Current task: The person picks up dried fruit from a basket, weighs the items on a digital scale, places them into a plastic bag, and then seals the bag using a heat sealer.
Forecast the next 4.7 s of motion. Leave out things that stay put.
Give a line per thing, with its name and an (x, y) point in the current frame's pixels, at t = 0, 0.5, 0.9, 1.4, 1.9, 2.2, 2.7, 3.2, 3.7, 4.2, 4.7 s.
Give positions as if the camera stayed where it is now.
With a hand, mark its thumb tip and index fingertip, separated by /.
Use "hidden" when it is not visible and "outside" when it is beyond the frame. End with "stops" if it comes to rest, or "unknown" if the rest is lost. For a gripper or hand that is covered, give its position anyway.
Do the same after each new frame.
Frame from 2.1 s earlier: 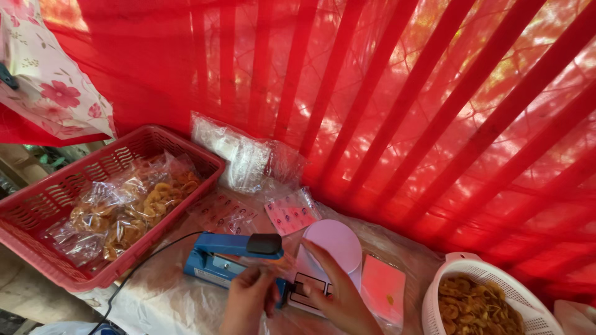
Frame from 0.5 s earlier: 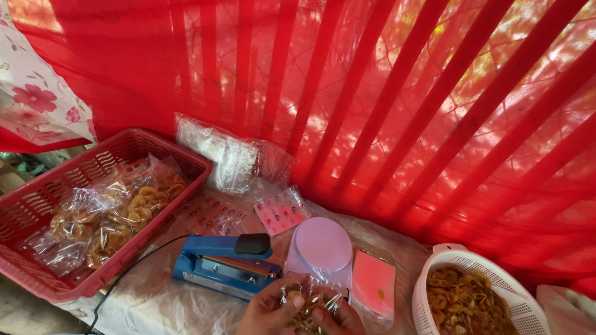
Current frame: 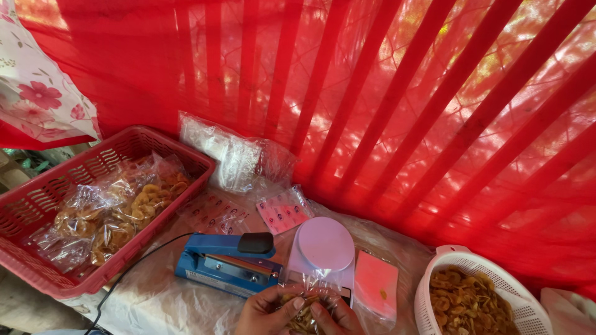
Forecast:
filled clear bag of dried fruit: (304, 307) (246, 305) (181, 269) (90, 219) stops
small clear plastic bag: hidden hidden hidden hidden hidden (376, 291) (375, 293) (382, 309) (372, 317) (355, 309) (373, 315)
left hand: (298, 301)/(302, 291) (239, 290)/(248, 284) (107, 167)/(47, 153) (319, 303)/(308, 276) (380, 308)/(378, 303) (379, 297)/(377, 295) (373, 291)/(372, 289) (387, 292)/(386, 269) (356, 292)/(353, 300) (359, 327)/(343, 321) (359, 310)/(360, 303)
right hand: (317, 305)/(308, 293) (308, 318)/(300, 304) (346, 322)/(336, 305) (372, 310)/(369, 291) (393, 313)/(391, 302) (374, 316)/(377, 294) (375, 328)/(373, 314) (406, 314)/(405, 304) (400, 313)/(397, 309) (354, 320)/(362, 313) (387, 311)/(391, 306)

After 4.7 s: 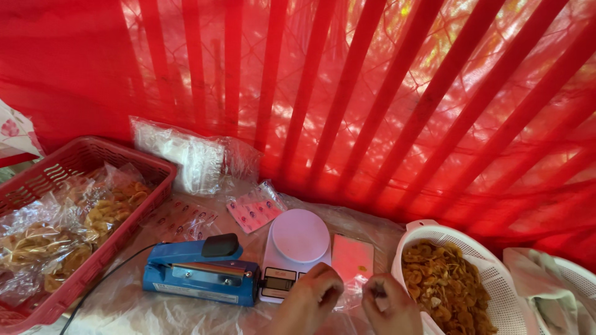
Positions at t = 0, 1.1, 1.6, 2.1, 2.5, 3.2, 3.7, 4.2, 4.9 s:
small clear plastic bag: (352, 298) (338, 286) (330, 286) (331, 287) (326, 285) stops
left hand: (337, 296)/(337, 289) (320, 283)/(325, 274) (310, 281)/(315, 273) (312, 283)/(317, 276) (308, 283)/(312, 275) stops
right hand: (366, 292)/(369, 286) (454, 262)/(450, 276) (440, 271)/(446, 274) (430, 273)/(439, 267) (432, 271)/(438, 266) (444, 302)/(443, 289) (444, 318)/(450, 297) (440, 316)/(446, 289) (452, 277)/(449, 267)

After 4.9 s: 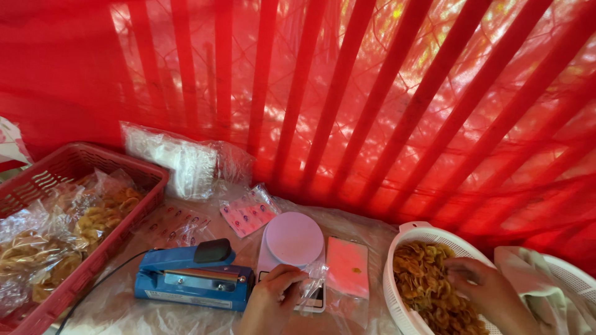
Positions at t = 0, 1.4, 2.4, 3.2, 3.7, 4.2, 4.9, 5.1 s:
small clear plastic bag: (317, 287) (324, 290) (340, 285) (348, 273) (355, 278) (357, 280) (355, 278) (354, 276)
handful of dried fruit slices: hidden hidden hidden (444, 272) (434, 257) (367, 256) (400, 253) (444, 278)
left hand: (300, 286)/(304, 279) (310, 290)/(315, 281) (331, 287)/(335, 276) (338, 263)/(345, 252) (344, 268)/(356, 249) (352, 268)/(358, 249) (350, 268)/(354, 244) (345, 264)/(351, 238)
right hand: (445, 277)/(443, 266) (428, 288)/(435, 287) (437, 297)/(439, 293) (443, 270)/(444, 258) (437, 260)/(435, 251) (376, 255)/(369, 247) (406, 257)/(402, 247) (435, 276)/(438, 267)

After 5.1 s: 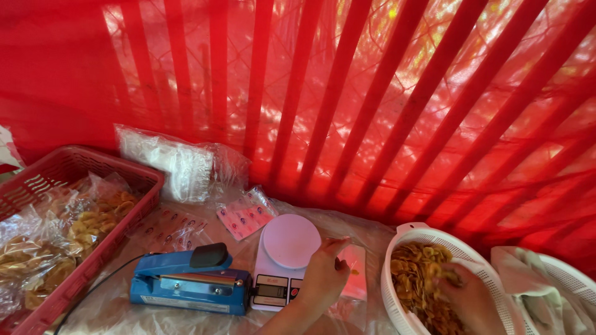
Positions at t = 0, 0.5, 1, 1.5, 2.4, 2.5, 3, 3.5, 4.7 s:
handful of dried fruit slices: (441, 277) hidden hidden hidden (462, 295) (452, 291) (358, 269) (358, 268) hidden
left hand: (342, 265)/(349, 239) (343, 268)/(354, 251) (331, 259)/(341, 244) (338, 271)/(347, 259) (342, 276)/(347, 254) (344, 276)/(351, 254) (346, 284)/(351, 262) (351, 282)/(354, 263) (346, 268)/(346, 246)
right hand: (432, 276)/(435, 266) (374, 262)/(378, 251) (449, 270)/(462, 273) outside/(446, 296) (463, 289)/(456, 283) (460, 281)/(450, 269) (364, 263)/(360, 254) (358, 266)/(358, 257) (367, 252)/(366, 245)

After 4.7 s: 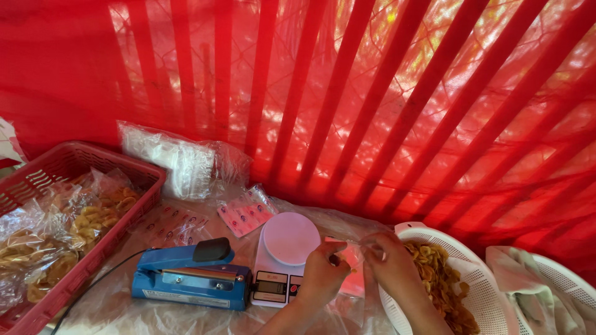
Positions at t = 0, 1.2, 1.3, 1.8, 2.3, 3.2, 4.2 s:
small clear plastic bag: (354, 277) (337, 272) (337, 272) (336, 266) stops
handful of dried fruit slices: hidden hidden hidden hidden hidden (455, 279) (447, 298)
left hand: (345, 265)/(344, 244) (324, 262)/(330, 263) (322, 264)/(329, 259) (322, 260)/(330, 241) (317, 260)/(326, 240) (319, 263)/(328, 244) (321, 265)/(329, 246)
right hand: (365, 250)/(364, 243) (440, 323)/(440, 315) (438, 329)/(436, 307) (441, 334)/(434, 309) (443, 301)/(449, 293) (445, 280)/(447, 268) (443, 300)/(445, 290)

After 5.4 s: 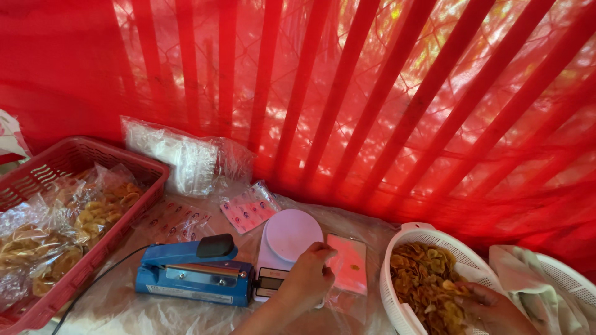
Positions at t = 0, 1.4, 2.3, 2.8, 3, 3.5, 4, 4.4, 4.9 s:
small clear plastic bag: (339, 274) (345, 272) (353, 281) (356, 285) (358, 283) (355, 278) (343, 263) (342, 266) (336, 268)
handful of dried fruit slices: (453, 290) (452, 272) (361, 262) (358, 270) (356, 272) (353, 274) (344, 260) (342, 265) (334, 267)
left hand: (326, 270)/(335, 253) (336, 271)/(343, 252) (352, 274)/(355, 253) (355, 282)/(360, 259) (354, 281)/(357, 256) (348, 279)/(352, 250) (338, 260)/(343, 235) (332, 267)/(338, 240) (328, 271)/(334, 244)
right hand: (459, 297)/(452, 291) (457, 283)/(452, 270) (360, 269)/(357, 255) (362, 277)/(360, 266) (359, 268)/(361, 257) (367, 261)/(359, 251) (347, 312)/(341, 300) (361, 290)/(357, 278) (369, 268)/(367, 261)

